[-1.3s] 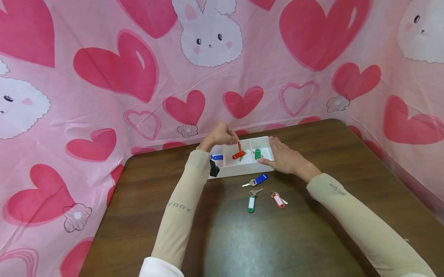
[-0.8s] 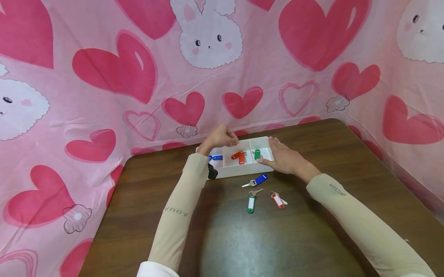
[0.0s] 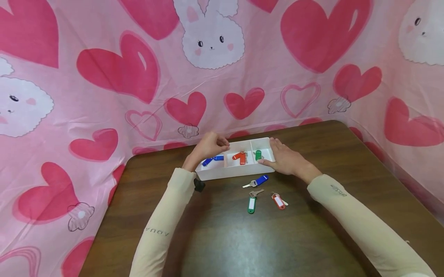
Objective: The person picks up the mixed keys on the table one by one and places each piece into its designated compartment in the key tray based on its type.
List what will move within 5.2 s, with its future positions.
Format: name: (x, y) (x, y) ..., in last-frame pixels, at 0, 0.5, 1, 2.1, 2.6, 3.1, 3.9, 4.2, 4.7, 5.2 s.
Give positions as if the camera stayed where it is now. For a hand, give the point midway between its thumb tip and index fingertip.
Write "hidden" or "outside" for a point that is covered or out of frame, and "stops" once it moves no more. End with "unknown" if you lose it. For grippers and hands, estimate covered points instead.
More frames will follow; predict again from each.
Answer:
left hand: (229, 148) (217, 150) (211, 151) (203, 158) stops

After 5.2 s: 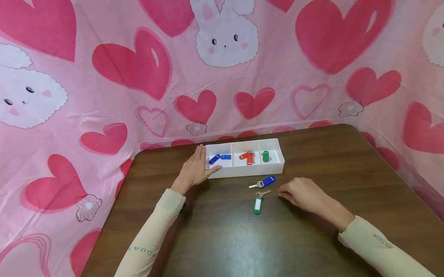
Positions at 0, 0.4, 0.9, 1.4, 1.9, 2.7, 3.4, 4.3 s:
key with red tag: (283, 197) (284, 197) (279, 193) (277, 186) (275, 178) (265, 166) (259, 157) (252, 149)
right hand: (281, 199) (282, 194) (280, 189) (279, 182) (278, 174) (267, 161) (261, 151) (252, 143)

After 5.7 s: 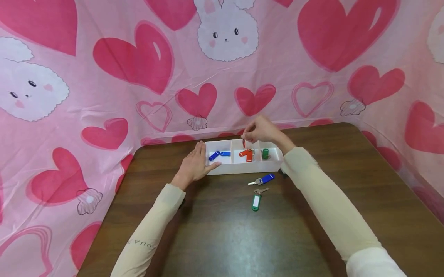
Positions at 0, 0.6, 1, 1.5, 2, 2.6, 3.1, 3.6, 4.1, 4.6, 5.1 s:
key with red tag: (243, 143) (244, 145) (246, 155) stops
right hand: (244, 137) (244, 140) (243, 139) (244, 142) (247, 146) (251, 155) (255, 168) (255, 182) (259, 192) (259, 197) (260, 198)

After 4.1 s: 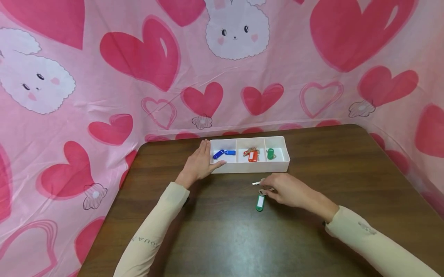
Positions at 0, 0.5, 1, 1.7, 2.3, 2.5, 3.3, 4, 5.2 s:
key with green tag: (261, 200) (260, 201) (260, 202) (257, 204) (260, 202) (262, 202) (267, 191) (270, 174) (273, 154)
right hand: (264, 194) (263, 200) (264, 201) (266, 204) (269, 202) (270, 200) (270, 191) (272, 172) (275, 147)

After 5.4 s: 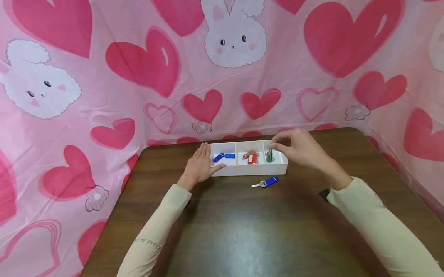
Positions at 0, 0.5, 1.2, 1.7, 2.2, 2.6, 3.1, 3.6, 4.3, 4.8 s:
key with green tag: (271, 153) (269, 147) (268, 143) (270, 143) (272, 144) (272, 145) (272, 156) stops
right hand: (272, 147) (272, 140) (269, 135) (272, 134) (274, 136) (275, 138) (276, 139) (273, 146) (264, 166) (261, 181)

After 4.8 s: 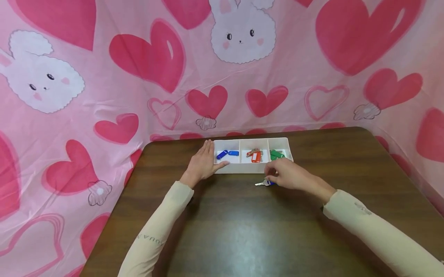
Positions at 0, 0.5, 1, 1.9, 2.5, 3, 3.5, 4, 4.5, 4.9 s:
key with blue tag: (268, 182) (270, 182) (270, 184) (266, 185) (265, 184) (265, 184) (264, 179) (261, 169) (257, 165) (258, 162)
right hand: (266, 181) (269, 188) (270, 190) (271, 192) (270, 189) (268, 185) (266, 178) (262, 166) (259, 160) (258, 156)

